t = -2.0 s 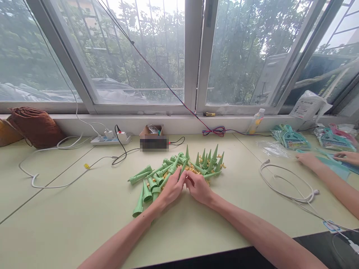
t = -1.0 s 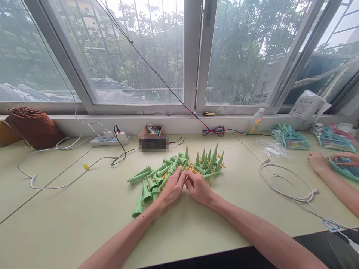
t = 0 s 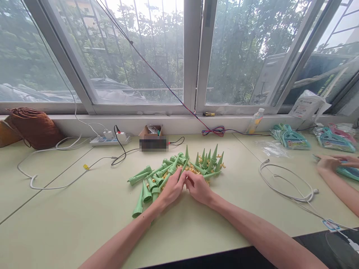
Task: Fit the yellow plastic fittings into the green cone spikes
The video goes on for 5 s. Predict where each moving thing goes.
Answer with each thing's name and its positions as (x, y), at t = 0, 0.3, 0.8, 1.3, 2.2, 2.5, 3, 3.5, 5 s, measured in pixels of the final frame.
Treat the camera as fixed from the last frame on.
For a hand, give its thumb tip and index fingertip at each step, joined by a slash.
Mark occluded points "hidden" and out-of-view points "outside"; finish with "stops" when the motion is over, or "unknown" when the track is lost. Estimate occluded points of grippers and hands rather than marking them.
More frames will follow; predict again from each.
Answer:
right hand: (186, 179)/(188, 185) (186, 180)/(188, 184) (186, 179)/(188, 184) (186, 179)/(188, 185) (186, 180)/(188, 185) (186, 180)/(188, 186) (186, 180)/(188, 185) (186, 180)/(188, 186) (184, 177)/(183, 178)

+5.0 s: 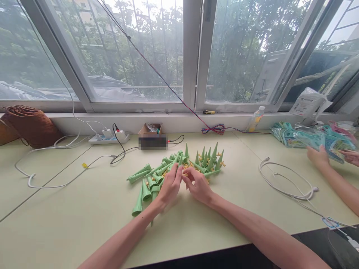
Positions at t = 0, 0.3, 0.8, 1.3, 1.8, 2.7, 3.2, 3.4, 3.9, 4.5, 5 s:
right hand: (183, 176)/(183, 177) (183, 177)/(184, 180) (183, 177)/(187, 183) (183, 176)/(186, 182) (184, 177)/(187, 184) stops

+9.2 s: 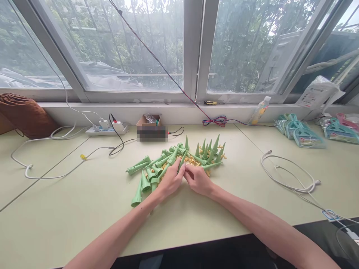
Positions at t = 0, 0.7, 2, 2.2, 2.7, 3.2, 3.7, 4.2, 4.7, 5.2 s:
green plastic cone spike: (182, 162) (182, 161) (175, 164) (175, 165) (178, 163) (177, 170) stops
left hand: (185, 164)/(184, 170) (186, 164)/(183, 170) (181, 158)/(183, 165) (182, 158)/(182, 166) (183, 162)/(182, 169) (180, 156)/(183, 163) (182, 157)/(184, 166) stops
right hand: (184, 172)/(189, 178) (184, 172)/(189, 178) (183, 170)/(182, 171) (184, 169)/(183, 173) (185, 169)/(186, 176) (182, 173)/(181, 167) (183, 173)/(180, 170) (182, 173)/(179, 174) (181, 172)/(185, 177) (182, 171)/(182, 171)

